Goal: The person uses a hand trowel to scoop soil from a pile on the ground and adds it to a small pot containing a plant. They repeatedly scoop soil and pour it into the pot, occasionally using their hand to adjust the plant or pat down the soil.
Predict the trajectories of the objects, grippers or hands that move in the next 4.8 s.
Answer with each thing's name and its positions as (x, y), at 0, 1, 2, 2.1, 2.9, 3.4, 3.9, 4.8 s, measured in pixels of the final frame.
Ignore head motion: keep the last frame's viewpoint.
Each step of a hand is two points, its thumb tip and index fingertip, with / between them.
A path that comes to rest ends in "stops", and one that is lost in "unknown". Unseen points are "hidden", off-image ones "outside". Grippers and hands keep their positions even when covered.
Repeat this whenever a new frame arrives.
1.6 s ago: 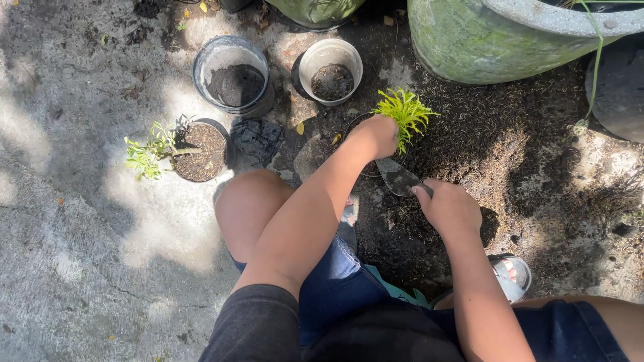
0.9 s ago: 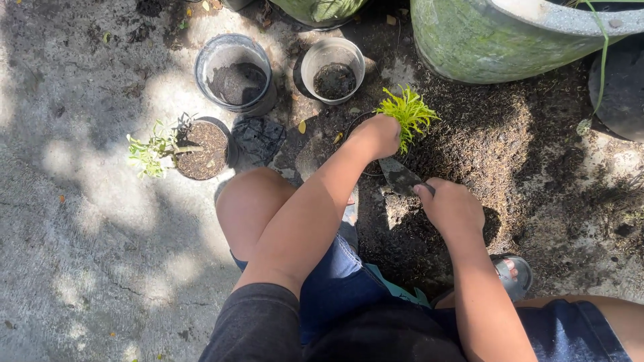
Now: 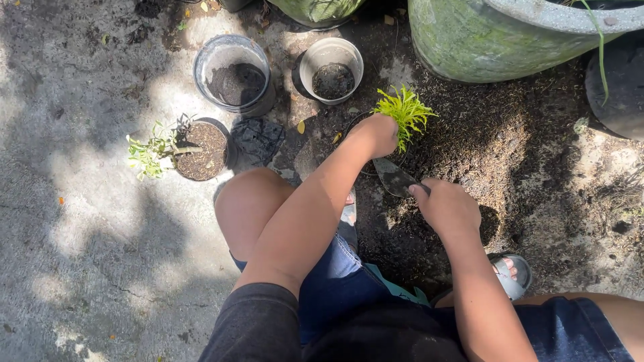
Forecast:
right hand: (415, 188)/(418, 195) (422, 188)/(424, 194) (417, 185)/(422, 188) (417, 186)/(420, 189) (416, 186)/(419, 187) (414, 188)/(415, 190) (418, 191)/(421, 185) (400, 189)/(407, 181)

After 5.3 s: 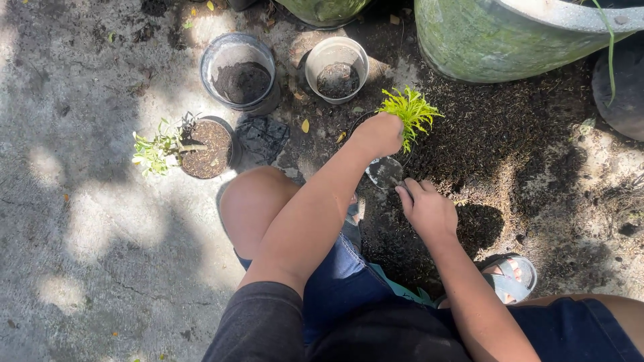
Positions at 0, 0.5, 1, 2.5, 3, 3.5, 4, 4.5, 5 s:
metal hand trowel with gray handle: (391, 179) (394, 181) (400, 181) (409, 177) (416, 179) (420, 177) (409, 184) (406, 184) (422, 184)
right hand: (399, 190)/(406, 182) (403, 189)/(407, 186) (414, 188)/(415, 187) (419, 188)/(422, 183) (429, 189)/(430, 184) (434, 191)/(436, 185) (425, 193)/(424, 190) (422, 193)/(421, 191) (438, 196)/(441, 192)

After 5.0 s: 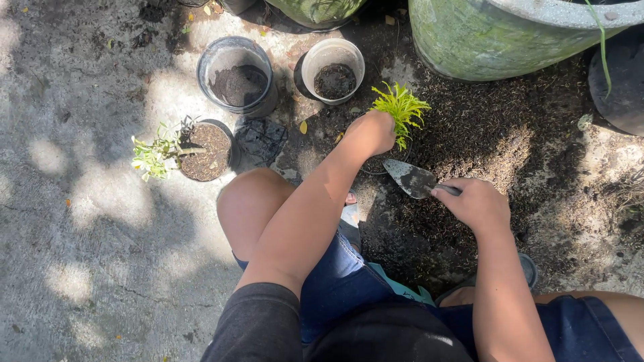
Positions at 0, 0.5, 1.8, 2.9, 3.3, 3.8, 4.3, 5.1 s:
metal hand trowel with gray handle: (421, 182) (410, 162) (405, 164) (415, 157) (411, 159) (417, 156) (452, 145) (452, 170)
small plant with spiky yellow-green leaves: (399, 110) (396, 107) (395, 109) (398, 108) (398, 108) (398, 109) (393, 126) (393, 126)
left hand: (387, 136)/(379, 149) (384, 129)/(379, 140) (388, 127)/(379, 137) (388, 128)/(379, 138) (389, 127)/(380, 138) (387, 128)/(378, 140) (363, 100)/(364, 112) (347, 159)/(340, 156)
right hand: (437, 194)/(439, 190) (410, 188)/(418, 170) (410, 190)/(415, 175) (417, 186)/(424, 170) (413, 185)/(419, 169) (418, 184)/(425, 167) (450, 174)/(466, 161) (455, 195)/(463, 180)

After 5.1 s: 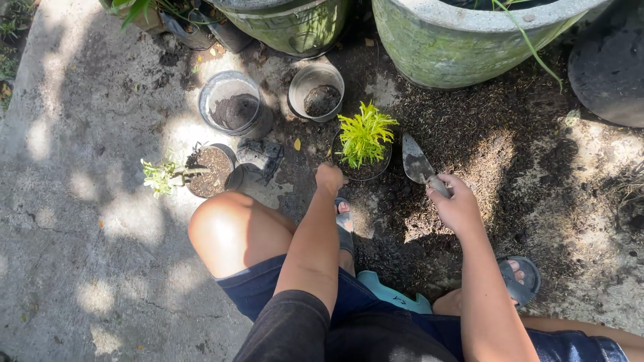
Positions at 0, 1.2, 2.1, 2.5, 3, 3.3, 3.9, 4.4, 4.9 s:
metal hand trowel with gray handle: (424, 169) (364, 188) (357, 180) (359, 177) (350, 176) stops
small plant with spiky yellow-green leaves: (365, 135) (352, 117) stops
left hand: (335, 169)/(331, 167) (374, 133)/(365, 138) (374, 126)/(368, 133) (371, 127)/(364, 134) (370, 122)/(366, 132) stops
right hand: (427, 192)/(437, 178) (378, 210)/(380, 194) (363, 200)/(369, 185) (365, 195)/(372, 180) (354, 195)/(362, 181) (351, 193)/(359, 178) (356, 195)/(362, 179) (353, 193)/(359, 176) (360, 195)/(361, 179)

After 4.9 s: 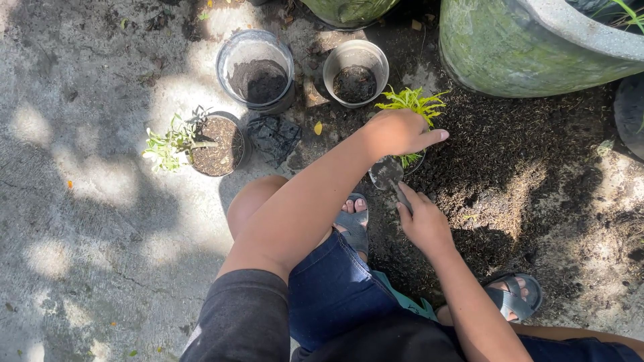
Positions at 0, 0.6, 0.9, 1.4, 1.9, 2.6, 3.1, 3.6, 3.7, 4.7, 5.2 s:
metal hand trowel with gray handle: (390, 180) (398, 181) (413, 200) (458, 208) (480, 204) (479, 210) (476, 208) (476, 209) (477, 207) (469, 204) (472, 193)
small plant with spiky yellow-green leaves: (411, 114) (410, 114) (408, 126) (414, 137) (405, 130) (390, 120) (400, 128) (404, 128) (400, 127) (404, 126) (397, 125)
left hand: (443, 133)/(419, 135) (443, 132)/(419, 136) (423, 127)/(414, 122) (421, 152)/(413, 108) (401, 107)/(390, 83) (392, 159)/(375, 149) (394, 143)/(390, 149) (404, 161)/(389, 149) (401, 159)/(387, 149) (412, 156)/(384, 137) (391, 162)/(380, 167)
right hand: (399, 204)/(400, 185) (413, 205)/(412, 186) (436, 220)/(430, 201) (480, 231)/(471, 207) (500, 231)/(493, 205) (498, 232)/(492, 209) (492, 229)/(488, 206) (492, 233)/(488, 209) (492, 232)/(489, 208) (484, 227)/(480, 205) (492, 219)/(486, 197)

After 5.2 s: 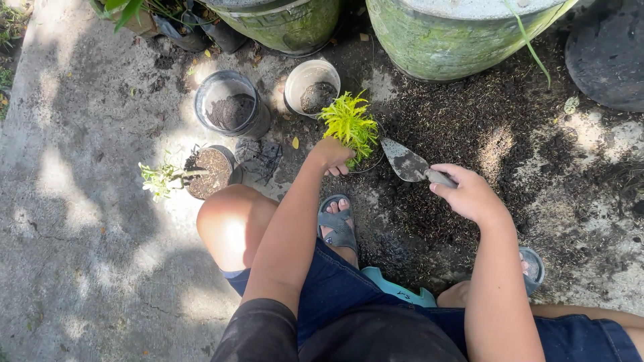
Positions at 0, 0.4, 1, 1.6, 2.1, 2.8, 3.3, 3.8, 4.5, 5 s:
small plant with spiky yellow-green leaves: (349, 123) (348, 123) (348, 125) (350, 126) (348, 124) (351, 125) (350, 121) (356, 129) (360, 132) (359, 123)
left hand: (351, 157)/(345, 164) (366, 146)/(345, 145) (353, 183)/(359, 180) (367, 159)/(354, 151) (351, 166)/(355, 162) (375, 142)/(351, 147) (365, 137)/(350, 138) (353, 100)/(347, 92) (341, 81)/(359, 96) (352, 126)/(346, 117)

